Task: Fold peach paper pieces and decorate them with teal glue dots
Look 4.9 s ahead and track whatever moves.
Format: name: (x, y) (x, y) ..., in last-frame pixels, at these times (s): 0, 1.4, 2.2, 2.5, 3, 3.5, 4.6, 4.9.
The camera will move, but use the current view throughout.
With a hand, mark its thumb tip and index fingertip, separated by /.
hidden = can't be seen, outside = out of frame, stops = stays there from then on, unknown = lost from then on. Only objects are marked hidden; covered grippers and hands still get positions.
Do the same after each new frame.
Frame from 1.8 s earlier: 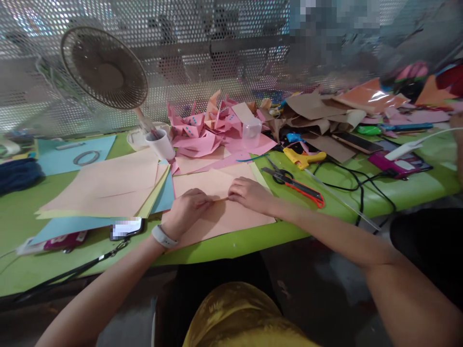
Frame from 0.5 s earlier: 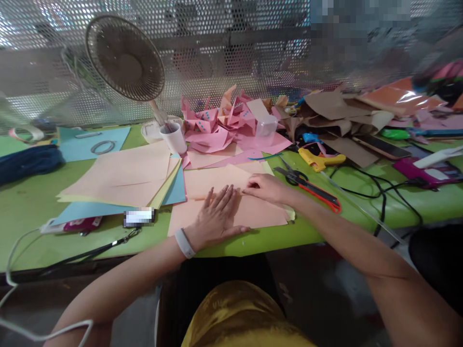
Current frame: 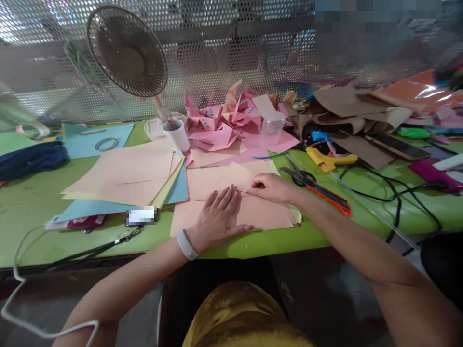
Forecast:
left hand: (251, 230)/(241, 193) (249, 226)/(241, 195) (249, 229)/(236, 195) (238, 230)/(220, 194) (246, 222)/(234, 187) (250, 226)/(236, 191) (233, 229)/(210, 194) (219, 227)/(203, 196)
right hand: (247, 192)/(253, 194) (238, 220)/(236, 189) (239, 221)/(237, 192) (239, 222)/(237, 190) (239, 221)/(237, 190) (263, 213)/(267, 184) (261, 211)/(259, 182) (273, 207)/(272, 180)

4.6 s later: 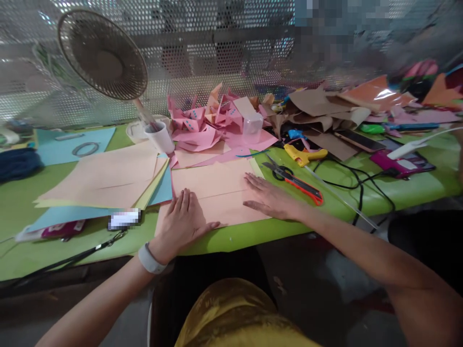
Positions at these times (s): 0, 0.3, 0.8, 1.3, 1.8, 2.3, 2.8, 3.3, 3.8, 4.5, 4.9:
left hand: (217, 224)/(195, 193) (204, 223)/(188, 195) (203, 201)/(207, 199) (202, 199)/(209, 197) (203, 196)/(206, 196) (205, 187)/(199, 191) (229, 206)/(223, 182) (231, 209)/(224, 183) (231, 208)/(225, 185) (229, 208)/(220, 185) (229, 209)/(218, 185)
right hand: (244, 205)/(242, 178) (254, 201)/(254, 176) (233, 191)/(231, 194) (233, 191)/(229, 192) (230, 189)/(230, 190) (227, 186)/(231, 185) (227, 184)/(231, 185) (238, 183)/(243, 184) (251, 171)/(253, 174) (224, 210)/(222, 186) (226, 211)/(221, 186)

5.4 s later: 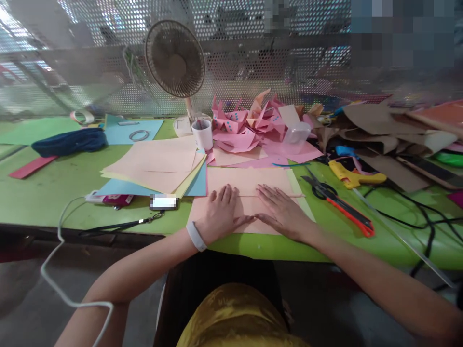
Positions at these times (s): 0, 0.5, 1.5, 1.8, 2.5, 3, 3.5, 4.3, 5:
left hand: (252, 217)/(238, 189) (251, 211)/(239, 186) (261, 216)/(254, 188) (262, 216)/(252, 189) (239, 226)/(230, 190) (239, 225)/(232, 189) (238, 220)/(235, 193) (246, 200)/(225, 205) (233, 185)/(213, 196)
right hand: (256, 217)/(255, 191) (254, 216)/(254, 190) (285, 201)/(290, 182) (250, 184)/(247, 166) (277, 181)/(276, 171) (248, 198)/(261, 200) (293, 191)/(309, 196) (254, 200)/(271, 201) (261, 197)/(264, 192)

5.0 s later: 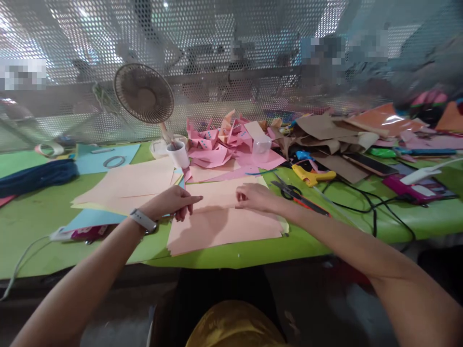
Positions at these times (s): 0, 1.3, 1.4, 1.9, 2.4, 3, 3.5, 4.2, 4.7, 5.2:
folded peach paper triangle: (221, 198) (221, 192) (220, 191) (222, 190) (224, 191) (225, 198) (225, 194) (224, 187) (223, 186) (238, 208)
left hand: (207, 200)/(189, 214) (212, 180)/(212, 183) (212, 181)/(213, 185) (219, 187)/(220, 190) (222, 191)/(225, 193) (220, 188)/(220, 189) (223, 195)/(226, 194) (230, 202)/(231, 197) (218, 191)/(231, 186) (227, 199)/(230, 208)
right hand: (238, 208)/(240, 202) (224, 210)/(211, 212) (224, 212)/(212, 214) (224, 214)/(211, 214) (219, 207)/(215, 207) (229, 204)/(217, 205) (229, 203)/(218, 205) (225, 204)/(227, 202) (224, 198)/(227, 193) (231, 185)/(231, 186)

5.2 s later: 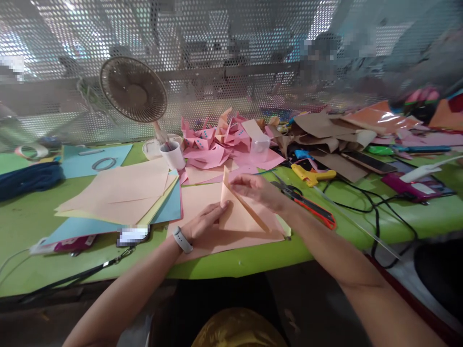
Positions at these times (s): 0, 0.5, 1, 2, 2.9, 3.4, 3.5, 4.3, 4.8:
left hand: (227, 203)/(230, 212) (233, 204)/(228, 214) (234, 205)/(225, 214) (233, 203)/(223, 214) (233, 203)/(222, 215) (233, 204)/(221, 215) (233, 203)/(221, 215) (235, 205)/(228, 217) (238, 210)/(235, 223)
right hand: (231, 188)/(230, 189) (227, 189)/(245, 195) (227, 191)/(240, 196) (227, 187)/(241, 196) (228, 185)/(244, 195) (227, 191)/(237, 198) (226, 191)/(237, 198) (228, 187)/(241, 197) (232, 180)/(248, 191)

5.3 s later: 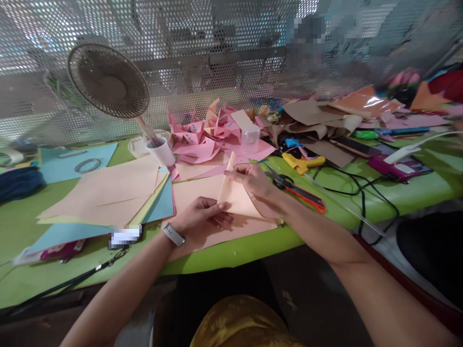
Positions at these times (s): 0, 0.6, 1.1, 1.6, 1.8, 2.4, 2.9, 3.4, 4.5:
folded peach paper triangle: (235, 195) (222, 188) (213, 182) (209, 172) (209, 172) (204, 173) (207, 171) stops
left hand: (227, 202)/(227, 216) (215, 189)/(211, 203) (205, 180)/(204, 193) (203, 181)/(209, 183) (206, 182)/(212, 182) (202, 180)/(202, 186) (201, 179)/(206, 180) (204, 181)/(209, 181) (205, 183)/(206, 178)
right hand: (223, 172)/(242, 180) (235, 156)/(227, 169) (232, 169)/(229, 178) (208, 190)/(203, 181) (215, 178)/(212, 180) (247, 146)/(242, 151) (211, 187)/(206, 179) (214, 182)/(207, 181) (230, 161)/(219, 190)

